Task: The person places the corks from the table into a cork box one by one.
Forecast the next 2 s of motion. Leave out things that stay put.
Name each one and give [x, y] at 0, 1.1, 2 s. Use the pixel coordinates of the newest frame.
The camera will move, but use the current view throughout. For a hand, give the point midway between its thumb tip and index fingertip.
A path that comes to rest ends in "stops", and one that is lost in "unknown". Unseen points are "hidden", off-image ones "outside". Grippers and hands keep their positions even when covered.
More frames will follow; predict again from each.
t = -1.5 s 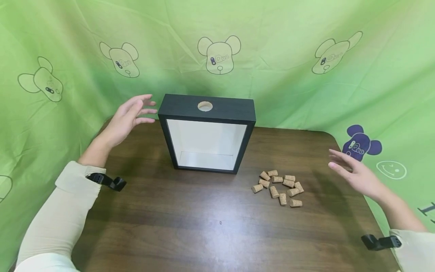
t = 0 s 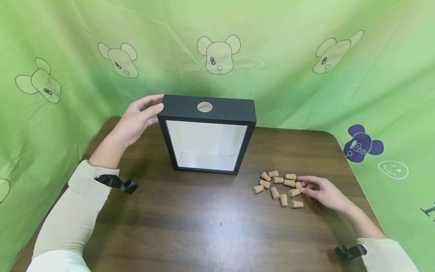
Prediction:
tan cork: [299, 187] [310, 174] [285, 112]
right hand: [311, 184] [320, 174] [293, 114]

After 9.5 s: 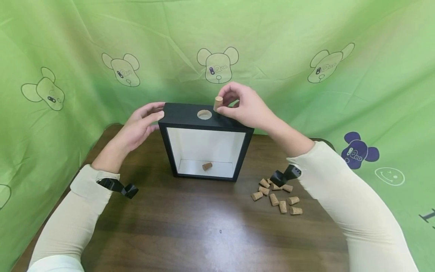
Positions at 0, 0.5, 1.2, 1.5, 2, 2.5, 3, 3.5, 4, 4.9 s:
tan cork: [218, 104] [204, 109] [227, 164] stops
right hand: [230, 105] [216, 111] [229, 114] [256, 118] [292, 135] [310, 155] [314, 171] [308, 180] [299, 182] [296, 183]

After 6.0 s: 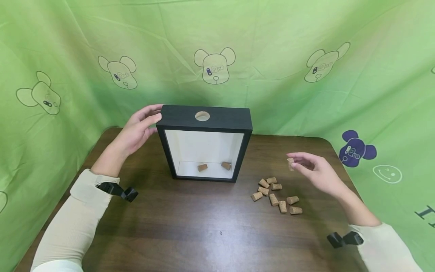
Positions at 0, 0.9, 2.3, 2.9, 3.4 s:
tan cork: [291, 164] [288, 138] [215, 106] [204, 111] [200, 140]
right hand: [301, 160] [299, 136] [225, 104] [215, 110] [219, 111]

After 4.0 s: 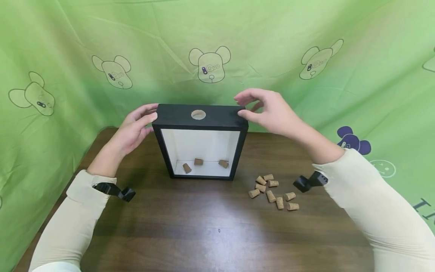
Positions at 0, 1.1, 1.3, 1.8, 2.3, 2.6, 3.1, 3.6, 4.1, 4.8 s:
tan cork: [290, 196] [290, 196] [290, 196] [290, 196] [290, 196] [290, 196] [290, 196] [289, 197] [289, 194] [292, 183]
right hand: [249, 107] [310, 157] [314, 167] [318, 181] [310, 190] [305, 191] [299, 193] [297, 195] [298, 193] [302, 181]

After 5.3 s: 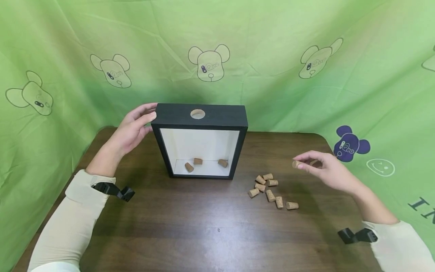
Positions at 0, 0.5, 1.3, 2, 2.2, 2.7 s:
tan cork: [296, 164] [289, 146] [266, 120] [237, 110] [230, 107] [223, 105]
right hand: [307, 164] [300, 143] [276, 118] [248, 107] [241, 106] [235, 102]

